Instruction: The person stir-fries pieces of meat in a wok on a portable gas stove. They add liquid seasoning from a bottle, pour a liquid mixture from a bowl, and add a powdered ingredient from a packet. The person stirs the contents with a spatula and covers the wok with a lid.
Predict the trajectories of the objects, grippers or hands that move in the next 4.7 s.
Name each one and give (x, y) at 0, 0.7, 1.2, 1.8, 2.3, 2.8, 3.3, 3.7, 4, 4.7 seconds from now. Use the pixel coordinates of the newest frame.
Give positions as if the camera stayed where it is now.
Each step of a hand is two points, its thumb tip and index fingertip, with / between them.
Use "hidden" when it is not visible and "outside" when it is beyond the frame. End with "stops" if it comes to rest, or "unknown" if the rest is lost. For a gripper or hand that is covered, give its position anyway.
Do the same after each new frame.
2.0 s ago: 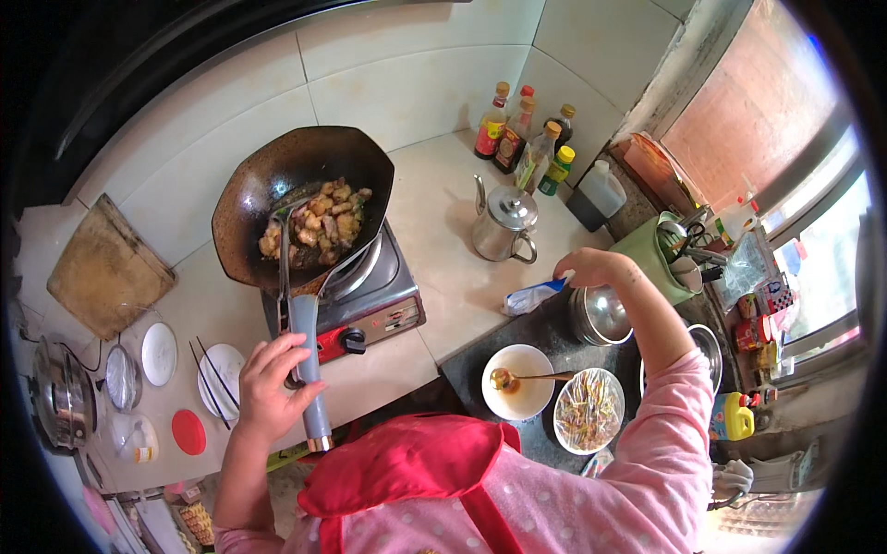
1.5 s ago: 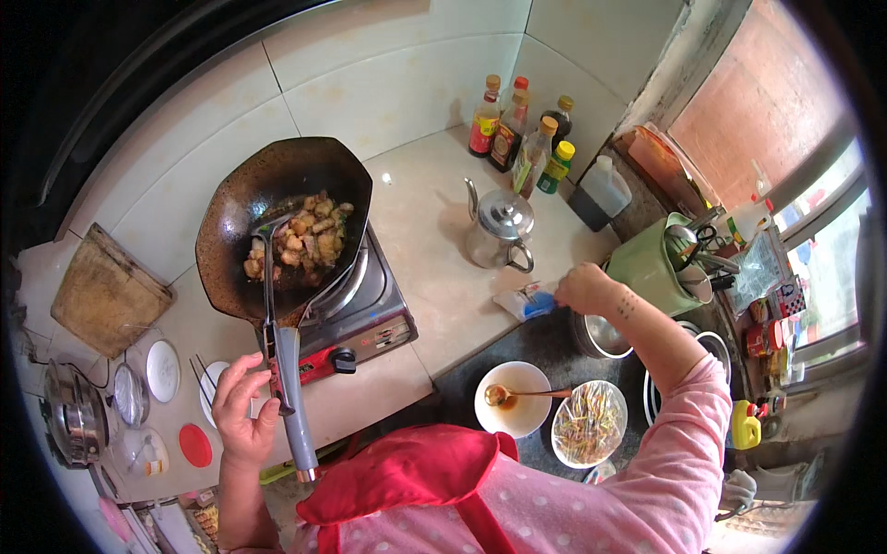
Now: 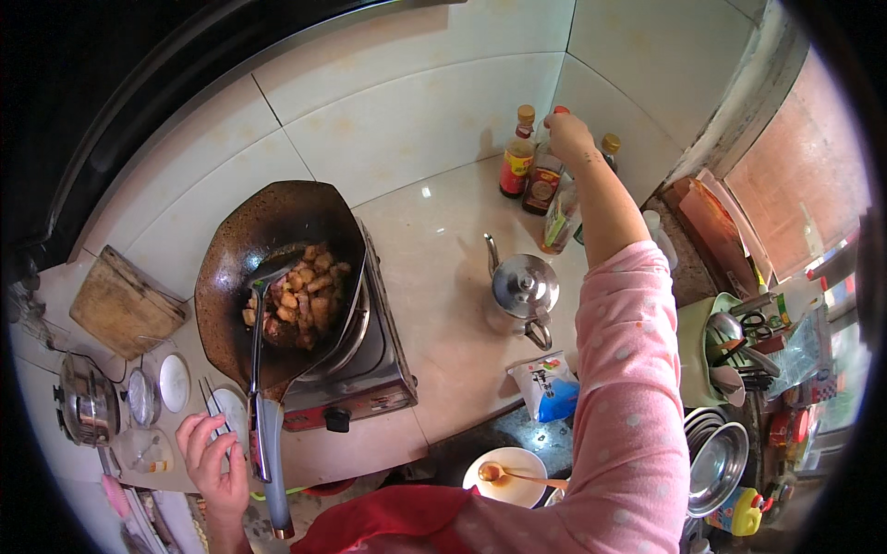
large sauce bottle with red handle: (550, 143) (550, 143) (550, 143) (550, 143) (550, 143) (550, 143) (550, 143) (550, 143) (550, 143) (551, 106)
red bottle cap: (560, 111) (560, 111) (560, 111) (560, 111) (560, 111) (560, 111) (560, 111) (560, 111) (560, 111) (571, 66)
left hand: (234, 449)/(231, 439) (234, 439)/(231, 430) (232, 447)/(227, 439) (236, 440)/(232, 431) (254, 436)/(249, 428) (213, 429)/(211, 426) (168, 416)/(165, 411) (154, 415)/(152, 408) (160, 405)/(160, 401) (168, 392)/(163, 379)
right hand: (553, 143)/(547, 123) (527, 131)/(526, 113) (521, 130)/(525, 116) (603, 108)/(614, 113) (623, 150)/(623, 143) (560, 132)/(565, 135) (551, 142)/(559, 146) (548, 142)/(555, 148) (549, 140)/(552, 149) (567, 67)/(575, 57)

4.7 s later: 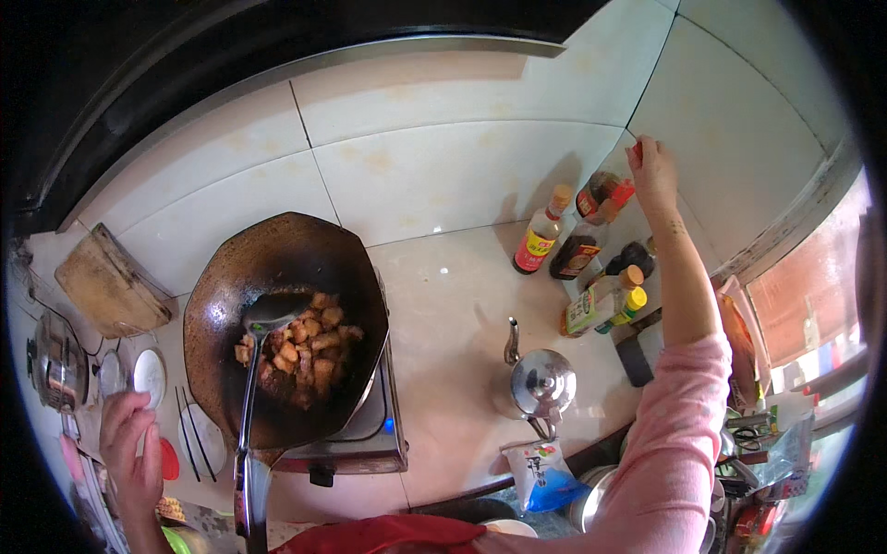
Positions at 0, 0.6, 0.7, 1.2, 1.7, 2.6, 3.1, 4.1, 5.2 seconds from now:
large sauce bottle with red handle: (607, 191) (204, 448) (143, 446) (110, 405) (189, 364) (232, 329) (234, 325) (236, 315) (228, 316)
red bottle cap: (636, 151) (525, 172) (462, 188) hidden outside outside outside (606, 547) (597, 545)
left hand: (150, 431)/(145, 418) (253, 478)/(110, 411) (149, 456)/(85, 396) (68, 410)/(70, 383) (172, 373)/(173, 347) (230, 334)/(221, 316) (237, 332)/(229, 311) (240, 330)/(230, 307) (227, 334)/(219, 310)

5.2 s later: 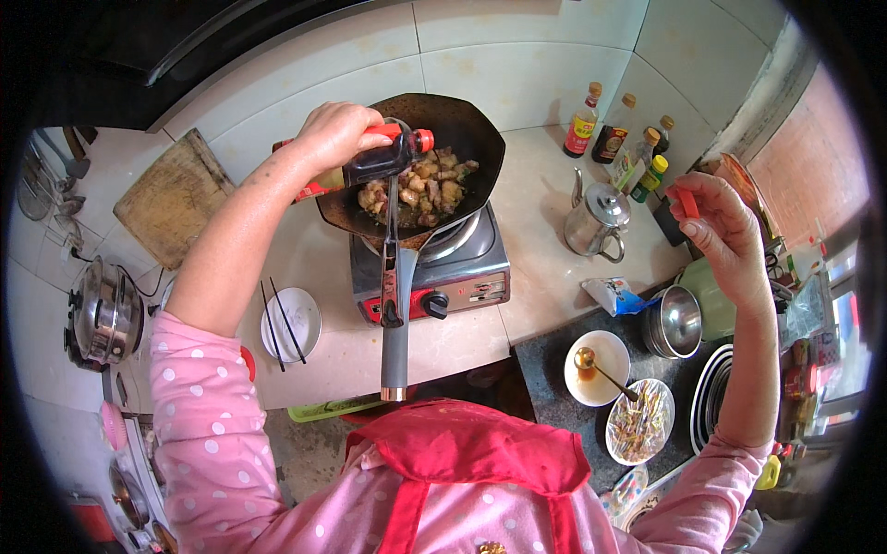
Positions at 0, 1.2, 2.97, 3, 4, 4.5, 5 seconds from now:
metal spatula with dark handle: (392, 229) (392, 229) (426, 210) (430, 208) (512, 112) (445, 158) (437, 126)
large sauce bottle with red handle: (363, 158) (462, 168) (542, 155) stops
red bottle cap: (685, 204) (565, 98) (578, 122) stops
left hand: (388, 143)/(375, 133) (454, 129)/(465, 116) (387, 296)/(384, 274) (375, 297)/(371, 273) (200, 423)/(268, 509) (182, 482)/outside (325, 323)/(343, 336)
right hand: (681, 225)/(679, 182) (556, 134)/(553, 72) (423, 273)/(432, 248) (433, 274)/(443, 250) (580, 152)/(580, 137) (527, 175)/(522, 179) (521, 159)/(504, 130)

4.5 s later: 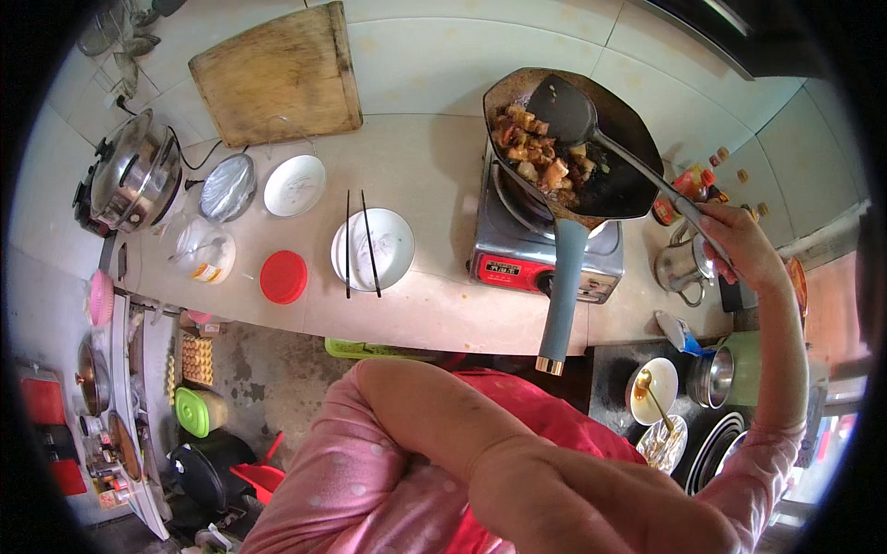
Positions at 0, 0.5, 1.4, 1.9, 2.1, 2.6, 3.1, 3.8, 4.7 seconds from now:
metal spatula with dark handle: (631, 159) (640, 126) (695, 162) (649, 169) (640, 197) (647, 162) (686, 196) (646, 159) (675, 183)
left hand: (579, 535)/outside (477, 266)/(492, 287) (552, 323)/(567, 302) stops
right hand: (705, 215)/(691, 213) (696, 197)/(691, 166) (737, 231)/(738, 208) (700, 234)/(691, 231) (701, 260)/(694, 244) (696, 209)/(674, 178) (744, 258)/(736, 230) (703, 239)/(696, 228) (727, 264)/(716, 219)

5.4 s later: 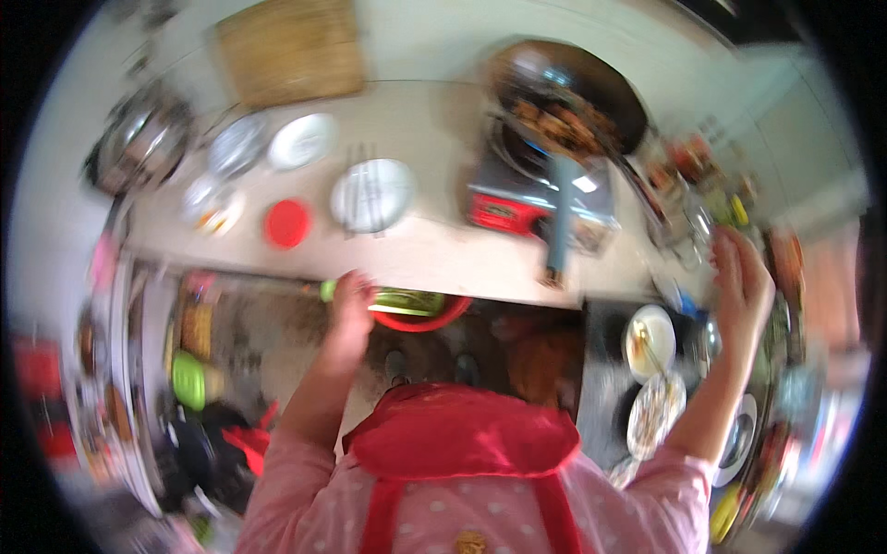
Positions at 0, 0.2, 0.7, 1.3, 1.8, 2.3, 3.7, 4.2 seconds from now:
white sauce bowl: (649, 342) (649, 342) (647, 349) (336, 313) (127, 366) (69, 360) (41, 325) (41, 326)
golden spoon: (649, 350) (649, 350) (651, 356) (339, 321) (147, 367) (80, 367) (50, 327) (50, 328)
left hand: (354, 271)/(355, 273) (417, 291)/(418, 287) (627, 346)/(626, 322) (329, 309)/(344, 286) (148, 373)/(150, 361) (82, 369)/(82, 367) (48, 323)/(51, 335) (47, 324)/(52, 336)
right hand: (727, 246)/(722, 229) (637, 403)/(628, 401) (660, 387)/(657, 383) (387, 363)/(377, 350) (162, 357)/(151, 354) (63, 308)/(62, 310) (29, 331)/(34, 326) (28, 331)/(35, 323)

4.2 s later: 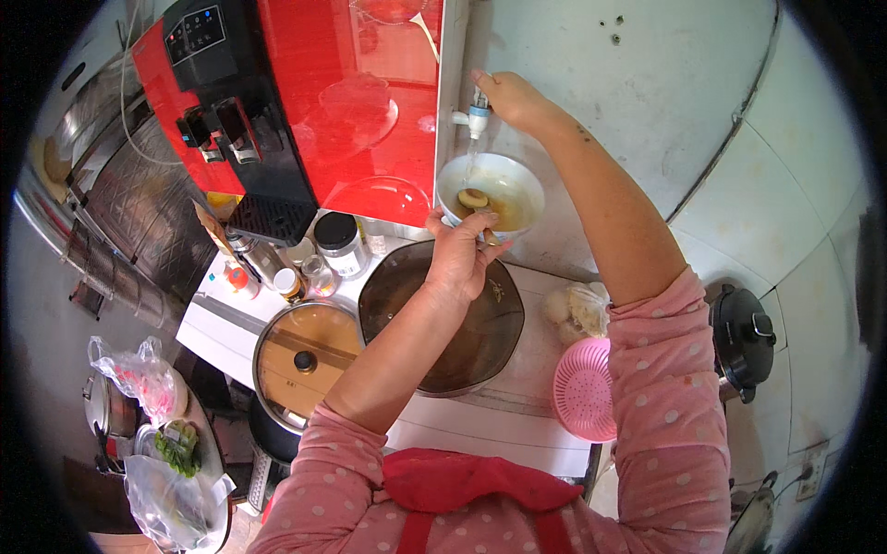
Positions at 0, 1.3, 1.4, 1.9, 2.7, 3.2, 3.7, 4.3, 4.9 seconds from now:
white sauce bowl: (491, 197) (489, 203) (493, 210) (461, 320) (230, 350) outside hidden hidden hidden
golden spoon: (477, 208) (478, 215) (480, 220) (444, 312) (249, 338) outside outside hidden hidden
left hand: (492, 213)/(455, 203) (492, 224)/(456, 208) (490, 232)/(456, 210) (445, 326)/(425, 283) (260, 355)/(251, 303) outside unknown
right hand: (465, 74)/(486, 104) (496, 104)/(500, 90) (506, 102)/(508, 87) (531, 210)/(525, 204) (329, 383)/(332, 367) outside unknown

